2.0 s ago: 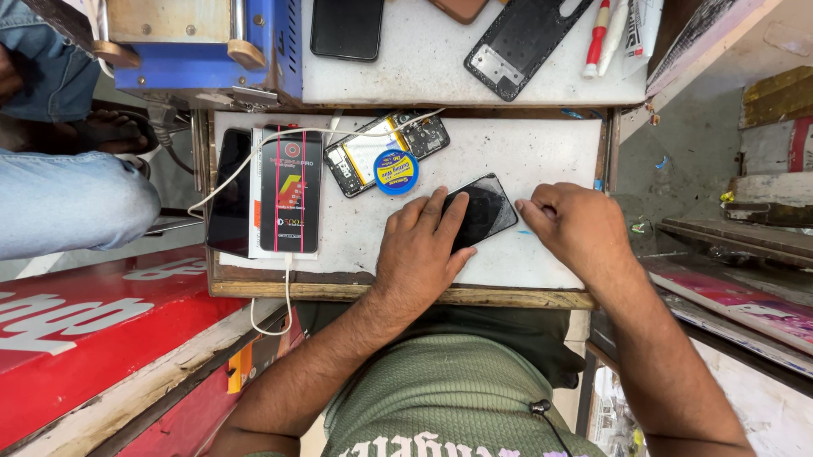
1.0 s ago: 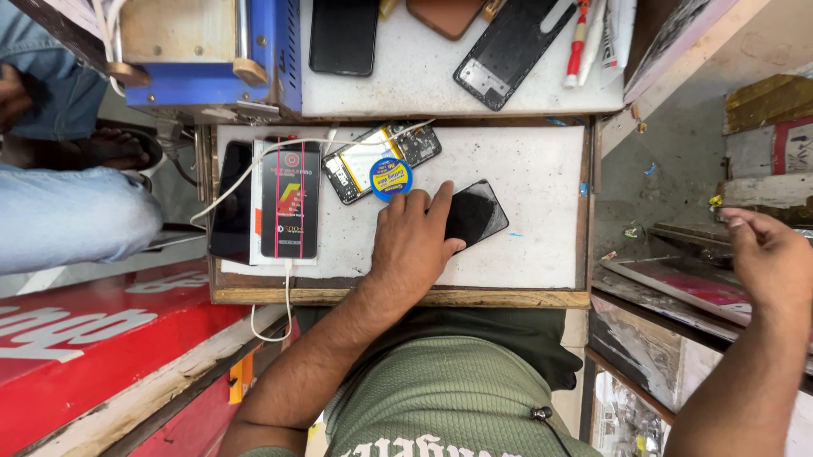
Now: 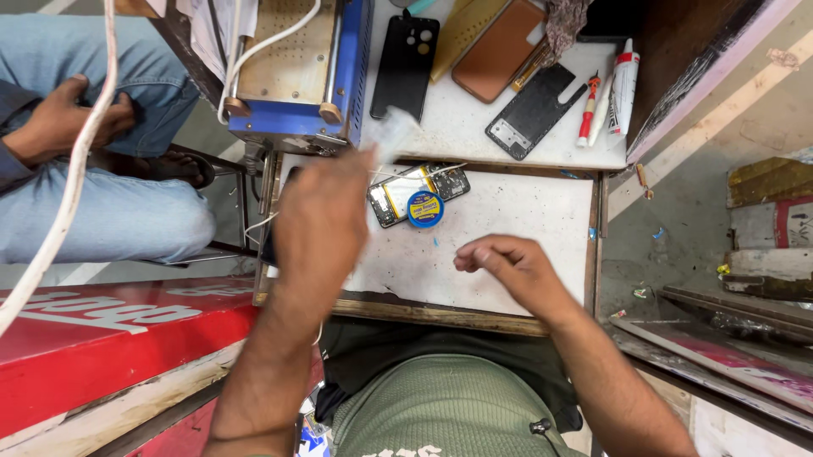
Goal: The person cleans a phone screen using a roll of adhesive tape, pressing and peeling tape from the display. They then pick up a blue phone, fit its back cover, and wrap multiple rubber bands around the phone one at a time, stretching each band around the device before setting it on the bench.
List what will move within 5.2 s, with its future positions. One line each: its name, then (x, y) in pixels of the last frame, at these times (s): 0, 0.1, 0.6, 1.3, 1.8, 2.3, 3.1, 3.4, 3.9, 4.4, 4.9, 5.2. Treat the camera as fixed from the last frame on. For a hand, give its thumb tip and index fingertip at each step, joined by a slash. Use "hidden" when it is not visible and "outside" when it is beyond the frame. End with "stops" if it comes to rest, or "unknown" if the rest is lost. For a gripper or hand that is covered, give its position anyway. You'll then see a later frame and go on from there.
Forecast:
white phone with black screen: (381, 142) (329, 86) (270, 46) (283, 82) stops
round blue tin with yellow label: (424, 208) (424, 208) (424, 208) (429, 211) (421, 201) (522, 255) (549, 217) stops
blue phone: (414, 190) (414, 190) (414, 190) (414, 190) (414, 190) (414, 190) (456, 230) (449, 231) stops
blue back cover with black inside: (535, 110) (535, 110) (535, 110) (535, 110) (535, 110) (535, 110) (535, 110) (535, 110) (532, 118) (454, 273) (422, 240) (438, 187)
left hand: (355, 187)/(369, 156) (318, 137)/(326, 100) (307, 77)/(278, 17) (435, 234)/(428, 184) (425, 224)/(419, 177) (464, 267)/(458, 208) (441, 260)/(430, 228) (454, 219)/(448, 193) (522, 178)/(514, 119) (409, 294)/(423, 263) (404, 277)/(421, 239) (436, 218)/(427, 187)
right hand: (480, 254)/(464, 256) (468, 268)/(458, 266) (480, 291)/(473, 283) (473, 288)/(468, 279) (483, 285)/(477, 278) (528, 262)/(530, 230) (592, 232)/(585, 212) (581, 243)/(567, 234) (529, 271)/(522, 256) (465, 288)/(463, 264) (502, 244)/(502, 210) (519, 243)/(517, 210)

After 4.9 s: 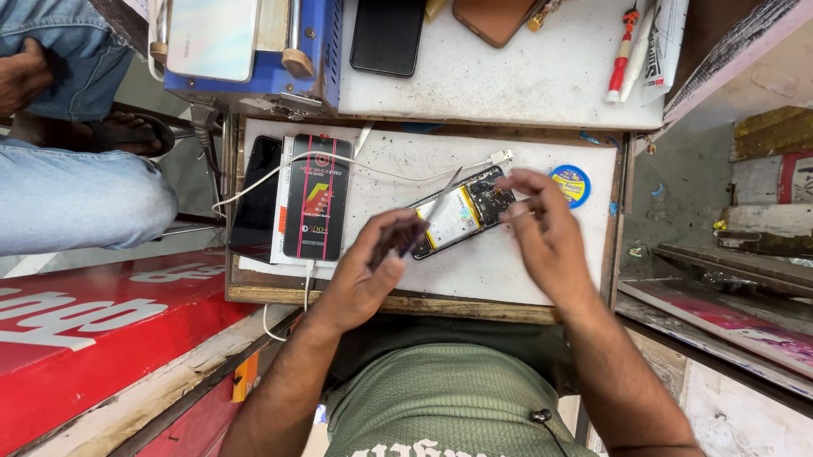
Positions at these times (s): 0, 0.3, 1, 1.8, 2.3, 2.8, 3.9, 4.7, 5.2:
blue phone: (457, 213) (457, 213) (467, 220) (462, 219) (463, 216) (465, 216) (476, 276) (489, 261) (489, 260)
blue back cover with black inside: (419, 222) (435, 155) (467, 221) (463, 220) (464, 217) (466, 217) (473, 277) (486, 262) (487, 261)
left hand: (398, 262)/(415, 214) (432, 189)/(420, 152) (460, 267)/(451, 221) (459, 266)/(453, 220) (462, 264)/(459, 218) (459, 260)/(457, 219) (473, 262)/(476, 256) (479, 273)/(472, 257) (474, 282)/(455, 263)
right hand: (506, 216)/(506, 178) (523, 213)/(522, 176) (535, 227)/(528, 204) (490, 228)/(487, 196) (490, 221)/(484, 192) (481, 238)/(486, 193) (514, 262)/(508, 241) (512, 272)/(501, 251) (541, 249)/(525, 238)

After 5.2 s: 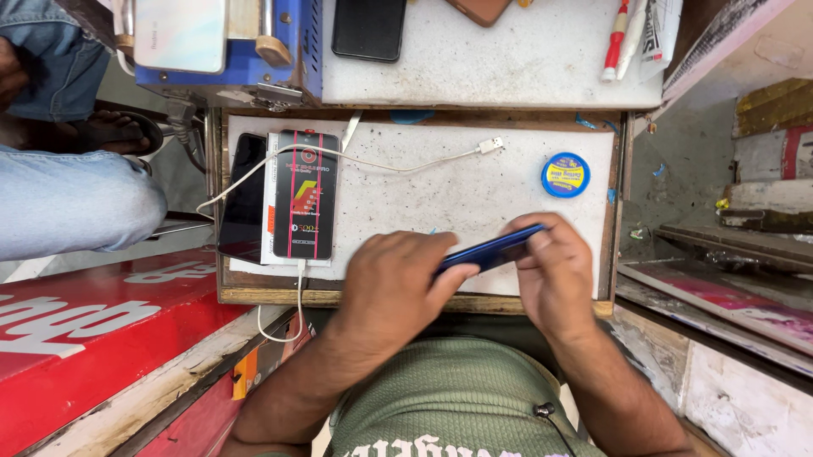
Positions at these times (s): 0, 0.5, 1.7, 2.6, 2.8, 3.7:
blue phone: (483, 251) (459, 244) (476, 234) (459, 223) (466, 217) (463, 225)
blue back cover with black inside: (483, 251) (459, 244) (476, 234) hidden hidden hidden
left hand: (471, 273)/(450, 254) (437, 236)/(428, 222) (476, 248)/(466, 229) (472, 245)/(479, 216) (477, 260)/(474, 216) (455, 236)/(454, 212)
right hand: (538, 237)/(522, 226) (500, 246)/(492, 239) (528, 225)/(501, 215) (522, 209)/(495, 185) (505, 217)/(491, 192) (486, 229)/(479, 203)

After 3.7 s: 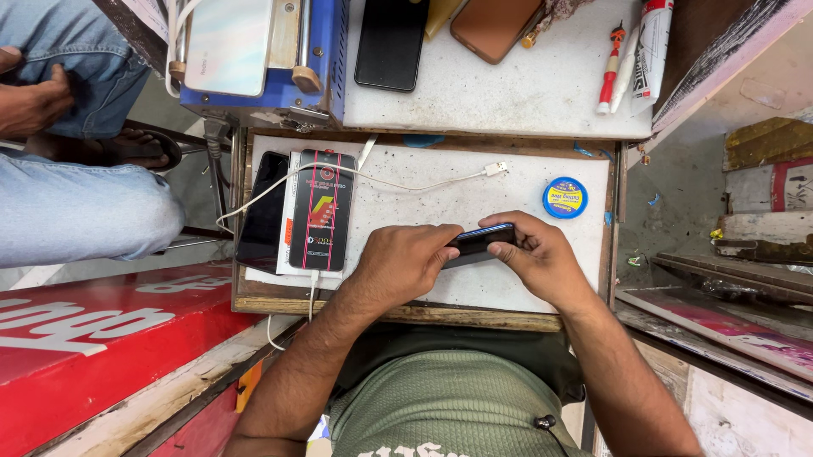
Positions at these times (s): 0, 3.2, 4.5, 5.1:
blue phone: (467, 244) (461, 236) (463, 279) (460, 231)
pink rubber band: hidden hidden (496, 219) (519, 222)
left hand: (460, 254)/(459, 231) (457, 235)/(458, 213) (450, 269)/(463, 260) (437, 242)/(435, 221)

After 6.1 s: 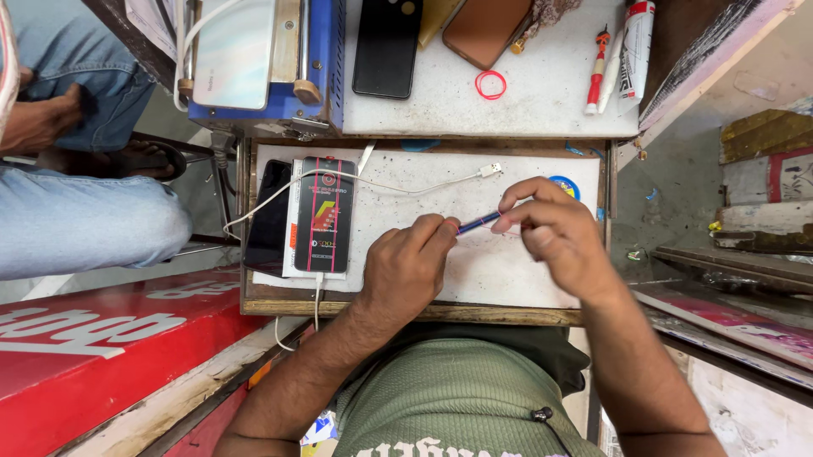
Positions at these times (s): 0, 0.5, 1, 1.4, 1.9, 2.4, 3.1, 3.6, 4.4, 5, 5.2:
blue phone: (467, 226) (400, 202) (469, 272) (442, 245) (420, 252) (454, 254) (428, 223) (426, 216) (471, 234) (477, 252) (476, 252)
blue back cover with black inside: hidden hidden hidden hidden hidden hidden hidden hidden (471, 234) (477, 252) (476, 252)
pink rubber band: (490, 85) (490, 85) (490, 85) (490, 85) (511, 74) (497, 132) (478, 216) (482, 204) (495, 233) (507, 254) (507, 256)
left hand: (448, 240)/(450, 224) (394, 213)/(395, 190) (450, 270)/(465, 256) (422, 240)/(435, 225) (412, 248)/(420, 218) (444, 247)/(460, 218) (424, 227)/(422, 204) (427, 214)/(426, 187) (470, 246)/(483, 234) (480, 268)/(487, 240) (480, 268)/(488, 238)
right hand: (536, 228)/(504, 218) (502, 226)/(508, 231) (515, 250)/(505, 236) (608, 159)/(612, 140) (512, 71)/(513, 65) (476, 237)/(469, 234) (660, 169)/(616, 158) (592, 202)/(574, 218) (551, 185)/(512, 207) (526, 180)/(514, 224) (528, 178)/(514, 223)

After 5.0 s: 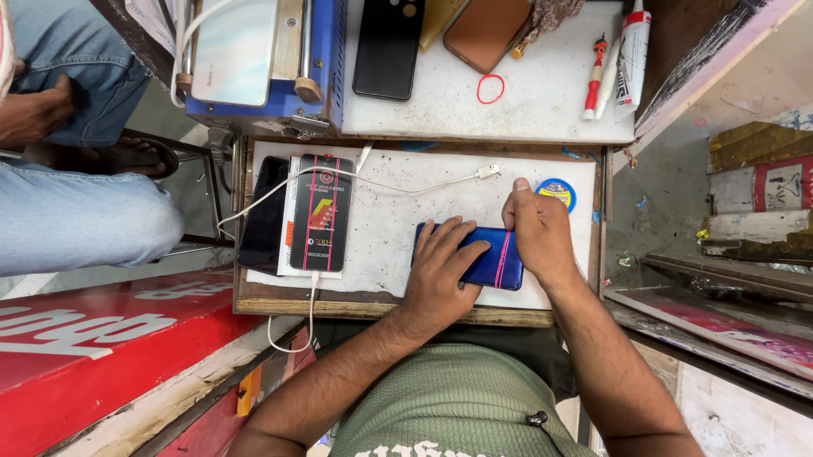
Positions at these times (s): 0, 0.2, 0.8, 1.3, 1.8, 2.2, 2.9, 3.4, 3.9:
blue phone: (473, 255) (472, 255) (481, 268) (453, 258) (409, 225) (418, 238) (437, 242) (477, 237) (485, 247)
pink rubber band: (503, 258) (504, 259) (486, 241) (470, 224) (393, 175) (420, 193) (461, 204) (500, 231) (513, 241)
pink rubber band: (490, 89) (490, 89) (490, 89) (490, 89) (490, 89) (465, 147) (462, 249) (469, 253) (518, 245)
left hand: (475, 272)/(483, 243) (475, 271)/(484, 241) (486, 287)/(471, 273) (456, 250)/(455, 233) (405, 224)/(413, 201) (412, 246)/(419, 215) (426, 255)/(433, 235) (448, 258)/(460, 236) (459, 252)/(460, 234)
right hand: (522, 184)/(509, 228) (524, 182)/(509, 227) (511, 240)/(504, 268) (499, 235)/(488, 203) (501, 132)/(500, 117) (484, 145)/(477, 154) (543, 280)/(521, 262) (494, 313)/(479, 257) (632, 209)/(559, 211)

